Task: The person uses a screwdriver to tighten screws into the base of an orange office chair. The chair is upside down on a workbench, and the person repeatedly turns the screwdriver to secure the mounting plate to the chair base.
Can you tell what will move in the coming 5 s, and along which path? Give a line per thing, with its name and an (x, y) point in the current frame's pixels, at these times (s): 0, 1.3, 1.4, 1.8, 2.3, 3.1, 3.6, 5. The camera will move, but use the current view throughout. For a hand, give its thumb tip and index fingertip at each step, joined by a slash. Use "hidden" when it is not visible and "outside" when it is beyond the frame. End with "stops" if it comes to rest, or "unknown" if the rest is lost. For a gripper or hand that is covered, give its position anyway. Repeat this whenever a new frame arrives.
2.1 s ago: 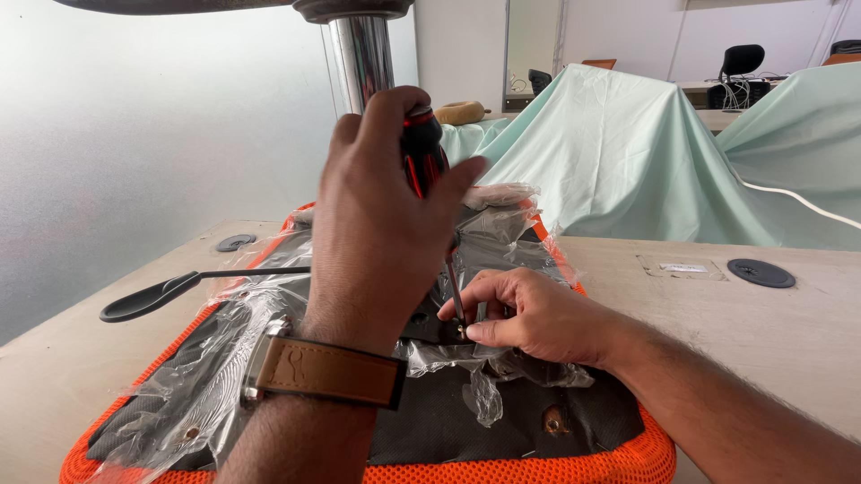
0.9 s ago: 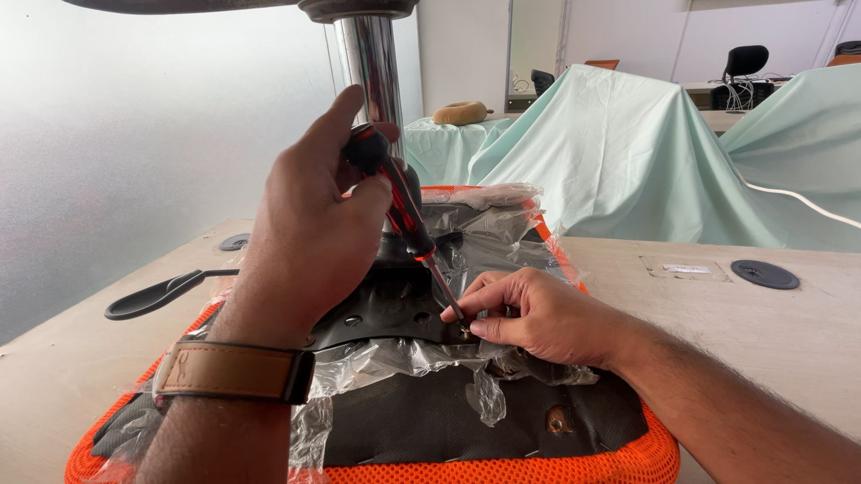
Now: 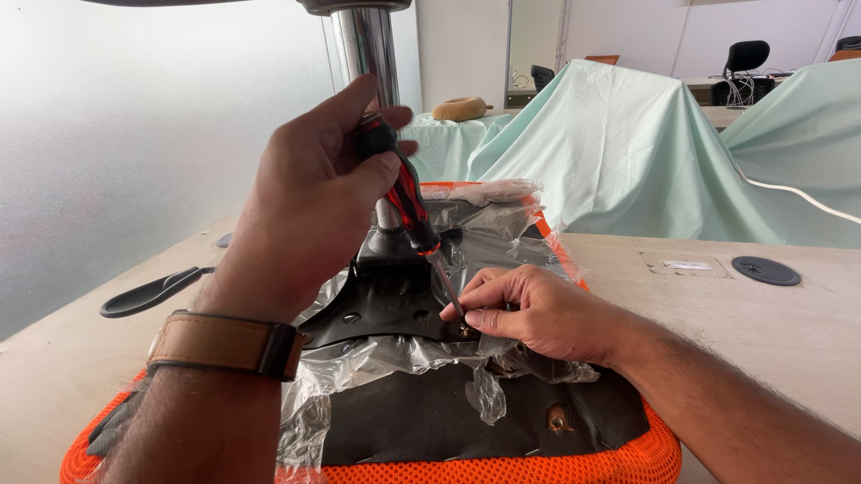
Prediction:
red and black screwdriver: (409, 206) (417, 206) (416, 206) (425, 213) (436, 224) (443, 216) (423, 212) (443, 214)
clear plastic wrap: (498, 246) (498, 246) (498, 246) (512, 301) (510, 297) (511, 296) (517, 298) (501, 246)
left hand: (398, 151)/(382, 67) (404, 155)/(388, 83) (400, 147)/(393, 70) (408, 160)/(392, 77) (417, 153)/(398, 65) (466, 170)/(431, 97) (402, 155)/(380, 89) (425, 162)/(402, 88)
right hand: (466, 320)/(443, 322) (488, 290)/(476, 285) (496, 326)/(487, 304) (549, 371)/(547, 326) (573, 371)/(566, 357) (569, 364)/(584, 354) (594, 359)/(591, 353) (457, 311)/(464, 308)

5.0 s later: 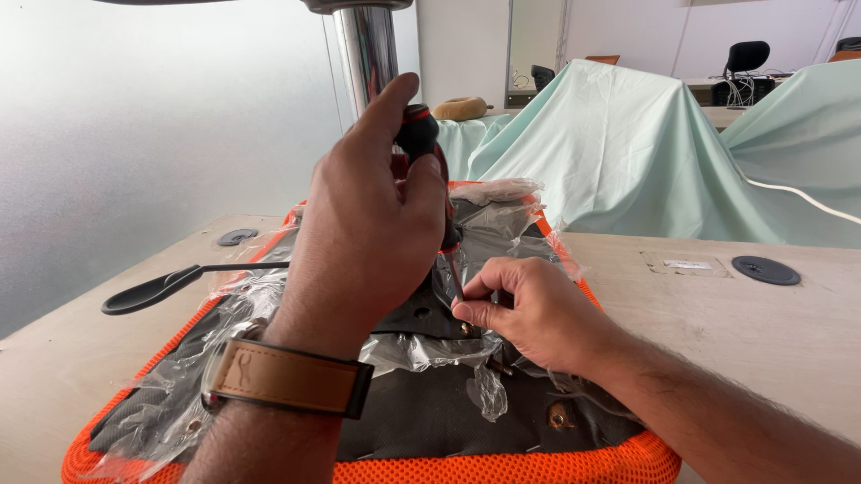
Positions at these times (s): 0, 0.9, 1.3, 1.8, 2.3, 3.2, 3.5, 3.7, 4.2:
red and black screwdriver: (445, 215) (451, 199) (451, 215) (420, 222) (446, 204) (444, 222) (412, 185) (421, 160) (424, 171)
left hand: (427, 163)/(405, 88) (438, 162)/(403, 76) (445, 169)/(442, 91) (397, 154)/(371, 94) (421, 160)/(401, 87) (432, 162)/(403, 102) (438, 160)/(381, 94) (438, 163)/(406, 94) (451, 165)/(424, 99)
right hand: (459, 312)/(465, 309) (451, 332)/(460, 322) (452, 332)/(471, 328) (452, 328)/(452, 327) (448, 333)/(476, 325) (456, 325)/(470, 320) (455, 321)/(452, 316) (456, 327)/(470, 319) (453, 329)/(465, 322)

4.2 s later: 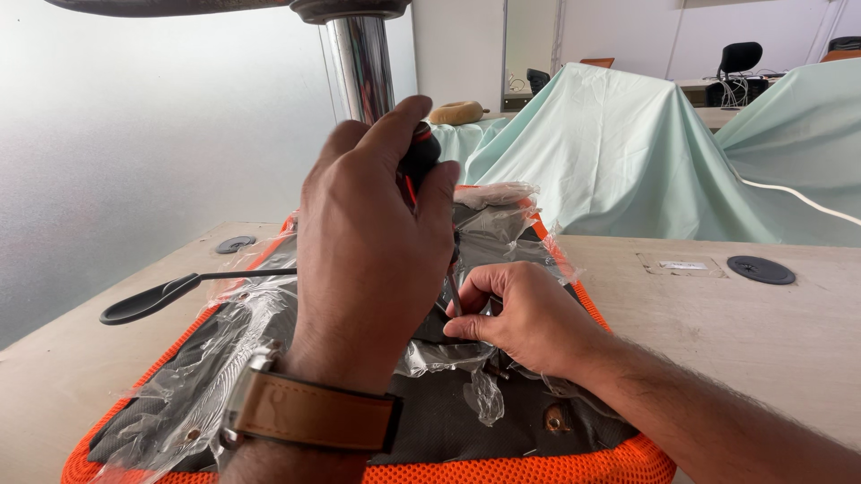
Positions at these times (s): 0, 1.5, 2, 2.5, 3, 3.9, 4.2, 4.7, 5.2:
red and black screwdriver: (417, 175) (429, 172) (440, 161) (441, 216) (419, 231) (495, 241) (483, 242) (491, 238) (341, 227)
metal screw: hidden (460, 325) (462, 327) (465, 328) (490, 326) (583, 337) (579, 350) (541, 367) (485, 395)
left hand: (444, 169)/(417, 104) (455, 183)/(415, 95) (457, 178)/(436, 88) (452, 178)/(416, 96) (429, 178)/(378, 106) (522, 190)/(473, 103) (499, 192)/(446, 112) (500, 174)/(458, 84) (338, 182)/(299, 112)
right hand: (449, 331)/(462, 324) (456, 337)/(454, 325) (454, 337)/(455, 327) (469, 338)/(458, 319) (490, 330)/(476, 313) (588, 340)/(586, 323) (598, 347)/(587, 338) (536, 347)/(533, 347) (490, 381)/(481, 374)

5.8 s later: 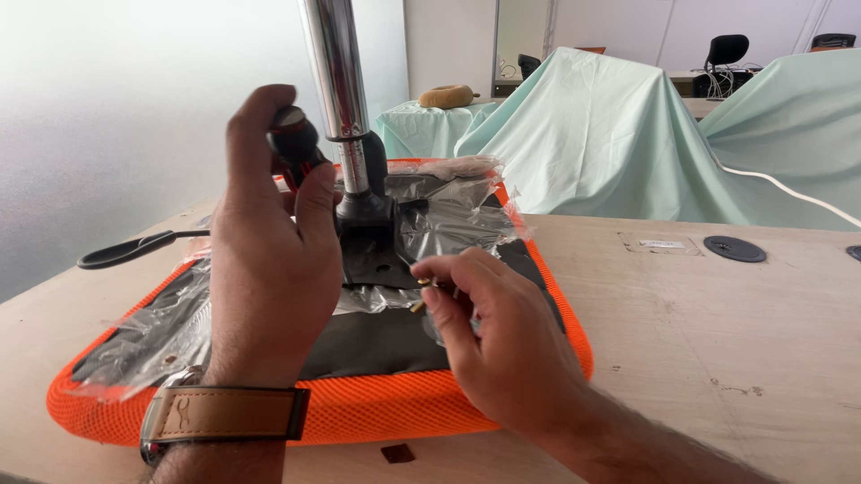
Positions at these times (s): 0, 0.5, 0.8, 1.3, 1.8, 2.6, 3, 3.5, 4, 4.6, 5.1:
red and black screwdriver: (305, 168) (355, 205) (361, 201) (364, 206) (390, 176) (441, 190) (446, 190) (477, 186) (475, 180) (489, 158) (453, 136)
metal screw: (420, 305) (506, 281) (527, 307) (486, 336) stops
left hand: (326, 165)/(282, 87) (348, 165)/(293, 92) (348, 158)/(289, 84) (358, 157)/(303, 100) (369, 117)/(319, 61) (440, 130)/(403, 54) (445, 126)/(412, 59) (496, 105)/(468, 40) (501, 134)/outside (546, 130)/(469, 33) (491, 113)/(417, 32)
right hand: (425, 293)/(418, 273) (508, 279)/(501, 265) (530, 295)/(515, 283) (490, 328)/(484, 316) (494, 338)/(487, 320) (486, 345)/(470, 311) (486, 345)/(468, 314) (482, 347)/(467, 323) (483, 349)/(466, 326) (476, 353)/(463, 332) (475, 353)/(469, 340)

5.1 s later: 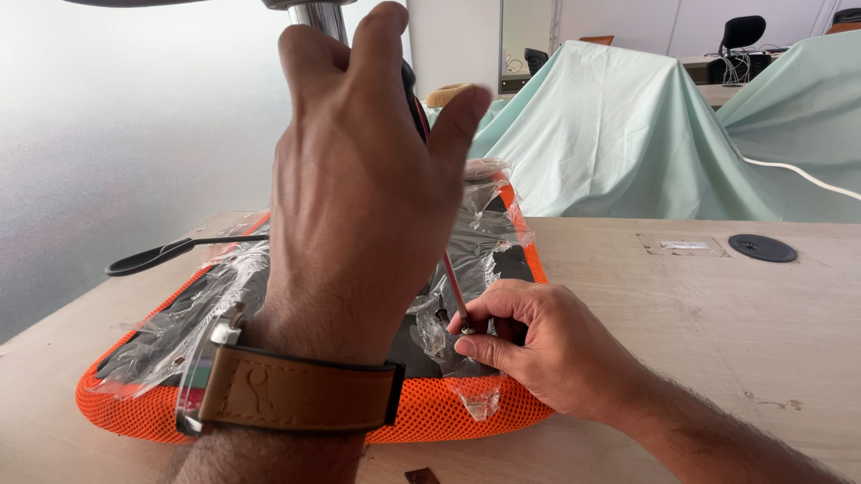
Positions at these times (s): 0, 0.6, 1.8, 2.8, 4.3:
red and black screwdriver: (422, 134) (447, 198) (424, 161) (443, 186) (406, 164)
metal screw: (467, 333) (471, 333) (468, 339) (468, 333) (441, 329)
left hand: (456, 112)/(384, 37) (441, 88)/(418, 6) (474, 130)/(408, 28) (474, 114)/(433, 22) (466, 112)/(406, 36)
right hand: (460, 347)/(456, 335) (459, 349)/(459, 334) (469, 346)/(448, 332) (466, 342)/(453, 338) (440, 335)/(428, 326)

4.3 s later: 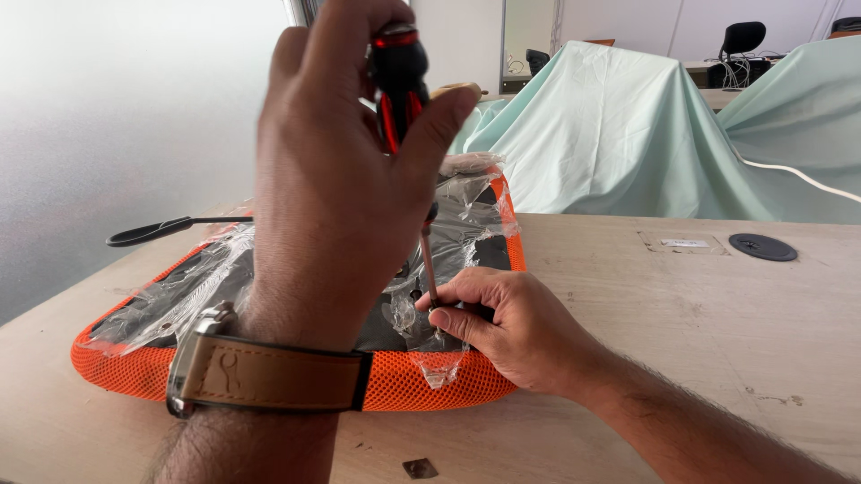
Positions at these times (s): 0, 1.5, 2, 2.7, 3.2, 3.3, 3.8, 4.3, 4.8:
red and black screwdriver: (401, 141) (382, 139) (388, 136) (389, 128) (379, 109) (383, 131) (404, 133) (398, 134) (438, 148)
left hand: (459, 91)/(402, 14) (417, 89)/(366, 64) (432, 97)/(368, 22) (401, 103)/(375, 7) (389, 97)/outside (399, 103)/(368, 1) (444, 93)/(383, 30) (442, 106)/(371, 24) (488, 146)/(423, 42)

